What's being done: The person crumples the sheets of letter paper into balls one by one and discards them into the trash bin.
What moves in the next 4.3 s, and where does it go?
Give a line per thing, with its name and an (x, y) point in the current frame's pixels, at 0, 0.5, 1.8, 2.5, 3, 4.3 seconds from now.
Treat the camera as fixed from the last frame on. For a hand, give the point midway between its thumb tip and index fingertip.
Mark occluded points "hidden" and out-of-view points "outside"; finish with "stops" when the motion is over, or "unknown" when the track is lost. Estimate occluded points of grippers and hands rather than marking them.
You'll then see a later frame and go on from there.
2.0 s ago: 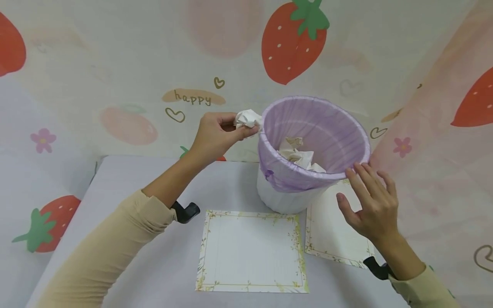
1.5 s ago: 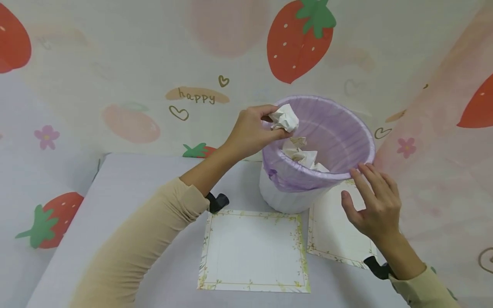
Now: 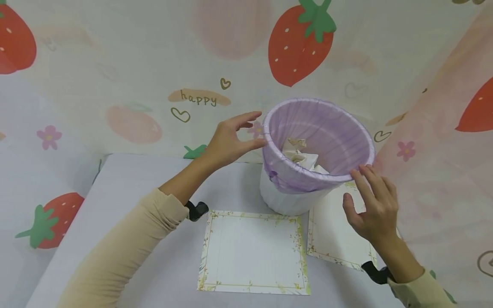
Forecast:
letter paper with floral border: (254, 252) (254, 252) (254, 252) (253, 257) (247, 257) (242, 239)
left hand: (259, 130) (217, 151) (208, 199) (210, 208) (210, 204) (196, 202)
right hand: (341, 180) (358, 175) (299, 214) (294, 214) (286, 218) (284, 212)

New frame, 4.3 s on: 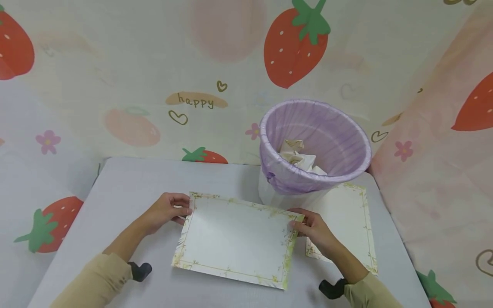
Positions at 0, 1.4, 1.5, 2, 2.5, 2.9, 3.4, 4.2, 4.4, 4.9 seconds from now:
letter paper with floral border: (239, 240) (241, 236) (241, 236) (244, 244) (246, 237) (245, 230) (241, 225) stops
left hand: (194, 204) (192, 196) (194, 198) (203, 220) (207, 222) (204, 213) (201, 207) (205, 204) (205, 202) (208, 200)
right hand: (282, 213) (285, 216) (286, 217) (280, 218) (283, 213) (284, 213) (281, 215) (257, 213) (250, 211) (250, 204)

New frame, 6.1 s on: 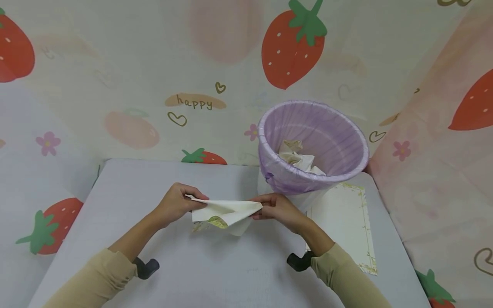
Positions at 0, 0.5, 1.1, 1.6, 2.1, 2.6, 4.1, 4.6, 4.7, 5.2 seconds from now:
letter paper with floral border: (227, 215) (228, 215) (230, 210) (231, 207) (231, 207) (226, 204) (222, 205) (231, 201) (232, 201) (236, 199)
left hand: (208, 200) (209, 201) (214, 198) (218, 197) (216, 198) (207, 194) (211, 194) (221, 192) (221, 188) (229, 188)
right hand: (249, 202) (248, 199) (251, 195) (250, 193) (250, 194) (248, 197) (229, 203) (243, 193) stops

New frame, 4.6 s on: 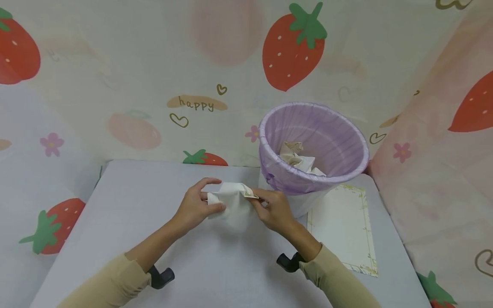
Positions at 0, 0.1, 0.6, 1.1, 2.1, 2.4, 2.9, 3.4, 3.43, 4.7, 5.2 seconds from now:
letter paper with floral border: (232, 201) (233, 202) (237, 200) (238, 205) (241, 210) (241, 214) (239, 215) (237, 212) (237, 212) (239, 221) (241, 218)
left hand: (222, 193) (222, 189) (230, 189) (225, 187) (239, 201) (242, 202) (241, 205) (238, 203) (238, 203) (241, 208) (243, 207)
right hand: (244, 193) (246, 192) (247, 193) (248, 190) (244, 194) (244, 196) (240, 197) (243, 199) (243, 199) (242, 216) (243, 211)

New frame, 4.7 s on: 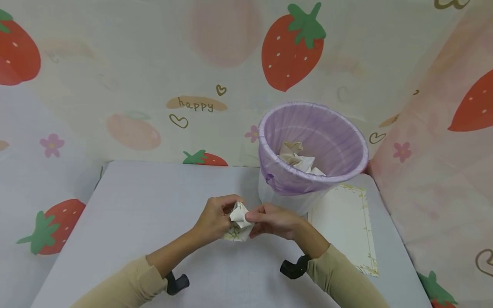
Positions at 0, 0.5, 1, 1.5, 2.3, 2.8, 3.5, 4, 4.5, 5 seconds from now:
letter paper with floral border: (239, 222) (241, 218) (244, 223) (240, 219) (246, 210) (247, 206) (244, 208) (240, 205) (242, 207) (246, 208)
right hand: (242, 216) (243, 211) (240, 215) (237, 214) (243, 209) (236, 210) (236, 210) (239, 203) (242, 202) (248, 201)

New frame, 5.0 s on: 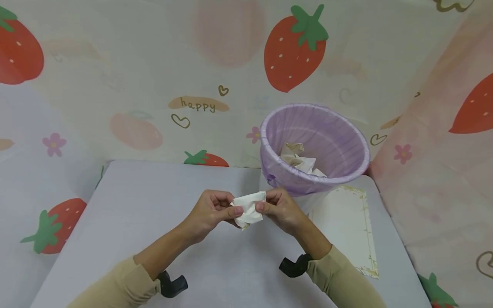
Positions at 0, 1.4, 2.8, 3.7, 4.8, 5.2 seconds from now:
letter paper with floral border: (248, 209) (250, 228) (246, 229) (247, 204) (254, 152) (270, 131)
left hand: (241, 207) (240, 226) (246, 224) (240, 203) (247, 155) (261, 136)
right hand: (249, 202) (248, 218) (249, 220) (251, 199) (338, 169) (338, 171)

